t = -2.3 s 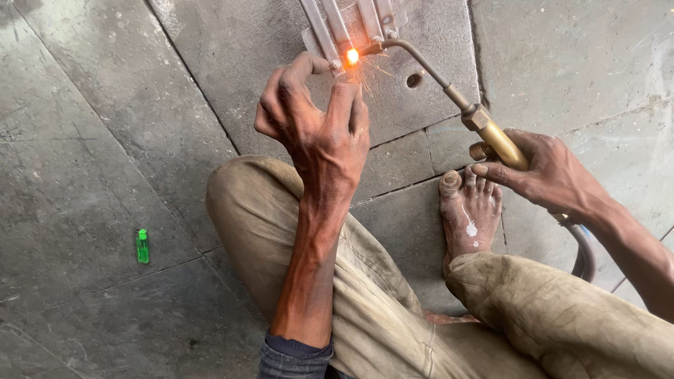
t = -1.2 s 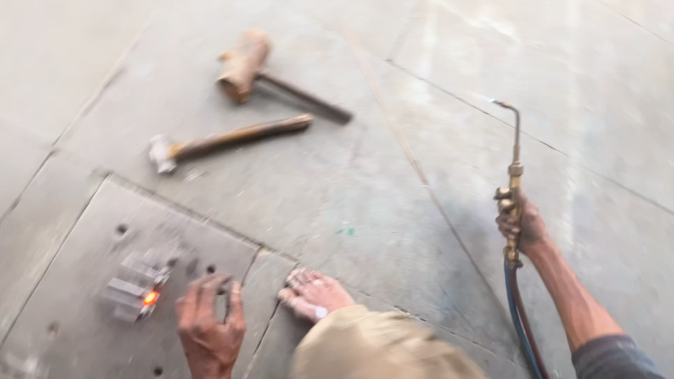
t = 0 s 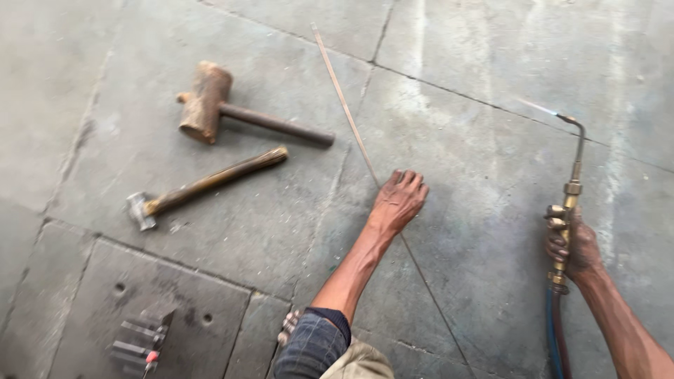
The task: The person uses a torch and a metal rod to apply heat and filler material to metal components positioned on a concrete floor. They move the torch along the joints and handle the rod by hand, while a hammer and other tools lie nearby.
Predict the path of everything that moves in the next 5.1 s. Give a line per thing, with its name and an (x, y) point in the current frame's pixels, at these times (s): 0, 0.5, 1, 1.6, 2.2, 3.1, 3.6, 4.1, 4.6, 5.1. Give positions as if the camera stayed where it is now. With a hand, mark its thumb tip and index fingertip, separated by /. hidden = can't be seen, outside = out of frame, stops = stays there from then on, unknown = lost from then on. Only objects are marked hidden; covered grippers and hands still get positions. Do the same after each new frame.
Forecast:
brass gas welding torch with hoses: (573, 189) (559, 172) (566, 233) (337, 291) (312, 331) (304, 337) (302, 338) (303, 325) (296, 323) (295, 327)
short thin filler rod: hidden hidden (243, 278) outside outside outside outside outside stops
left hand: (415, 192)/(415, 189) (394, 182)/(389, 185) (249, 280)/(248, 261) outside outside outside outside stops
right hand: (578, 208)/(550, 215) (564, 189)/(539, 200) (545, 206)/(523, 211) (356, 333)/(359, 316) (323, 367)/(334, 344) (315, 376)/(325, 351) (312, 376)/(323, 352) (316, 363)/(324, 338) (310, 359)/(325, 334) (307, 361)/(325, 335)

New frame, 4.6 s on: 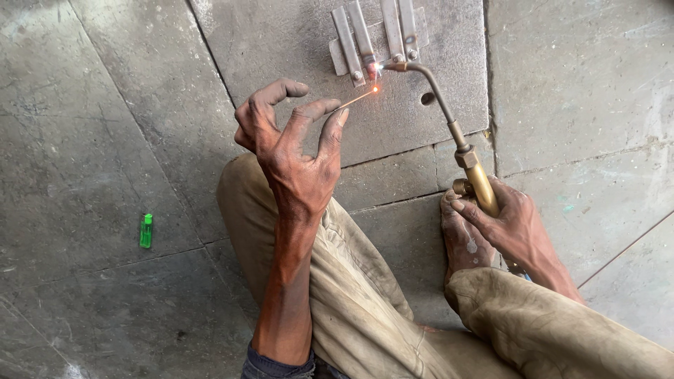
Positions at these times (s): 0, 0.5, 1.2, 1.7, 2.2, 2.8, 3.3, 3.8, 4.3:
left hand: (348, 118)/(337, 109) (346, 117)/(337, 110) (347, 116)/(336, 107) (339, 112)/(326, 104) stops

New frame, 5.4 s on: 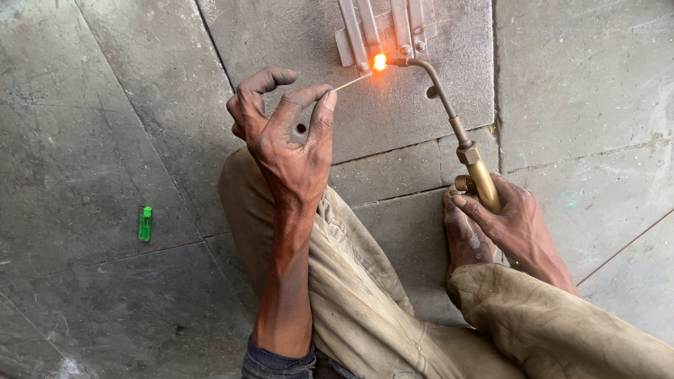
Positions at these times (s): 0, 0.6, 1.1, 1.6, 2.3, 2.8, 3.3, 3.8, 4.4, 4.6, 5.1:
brass gas welding torch with hoses: (469, 154) (469, 155) (469, 153) (469, 152) (468, 154) (467, 154) (470, 152) (471, 153) (470, 154) (471, 151) (642, 67)
short thin filler rod: (353, 81) (355, 83) (353, 80) (354, 81) (355, 82) (354, 81) (354, 82) (356, 84) (354, 81) (353, 78) (337, 13)
left hand: (339, 102)/(328, 94) (338, 102)/(329, 95) (337, 102)/(329, 95) (338, 100)/(329, 93) (341, 100)/(331, 94) (341, 99)/(331, 92) (342, 99)/(332, 92) (343, 100)/(333, 93) (343, 98)/(331, 92) (336, 94)/(326, 89) (311, 10)/(305, 12)
right hand: (457, 203)/(470, 189) (457, 202)/(472, 188) (456, 202)/(471, 189) (457, 201)/(473, 188) (456, 200)/(473, 186) (455, 199)/(474, 187) (455, 198)/(471, 184) (457, 199)/(473, 186) (456, 199)/(474, 185) (461, 196)/(479, 184) (573, 163)/(595, 143)

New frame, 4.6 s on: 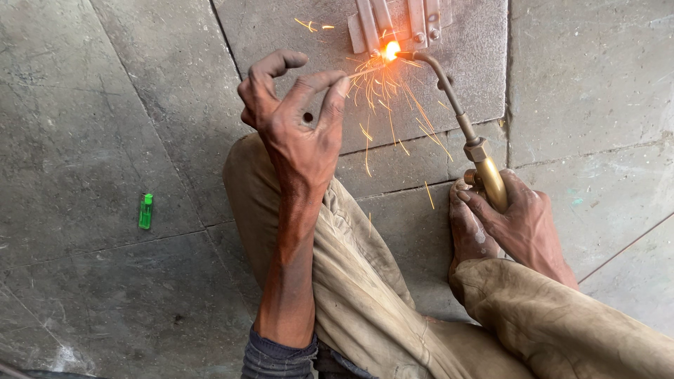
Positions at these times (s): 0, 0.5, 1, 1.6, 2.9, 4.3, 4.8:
brass gas welding torch with hoses: (477, 151) (651, 69) (558, 95) (551, 94) (554, 90) (553, 85) (555, 85)
short thin filler rod: (365, 72) (353, 4) (359, 14) (358, 11) stops
left hand: (347, 87)/(338, 82) outside/(320, 2) (337, 22)/(323, 14) stops
right hand: (467, 195)/(484, 184) (580, 163)/(601, 145) (563, 161)/(575, 140) (555, 159)/(565, 132) (560, 156)/(572, 132) (556, 149)/(568, 127) (557, 148)/(570, 127)

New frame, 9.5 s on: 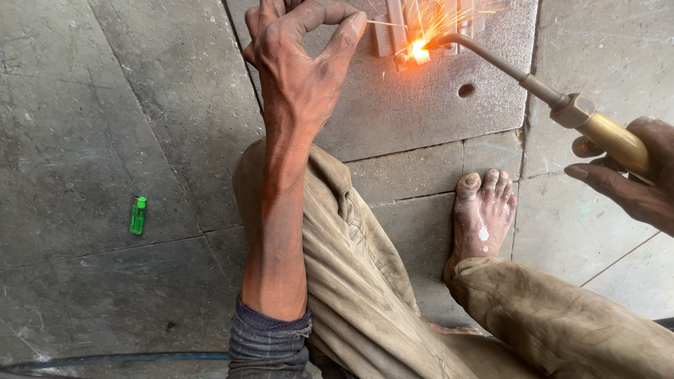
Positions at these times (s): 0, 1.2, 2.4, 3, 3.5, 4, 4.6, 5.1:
short thin filler rod: (385, 23) (382, 24) (420, 15) stops
left hand: (365, 30)/(348, 24) (362, 29)/(347, 25) (326, 2)/(317, 6) (327, 2)/(316, 9) stops

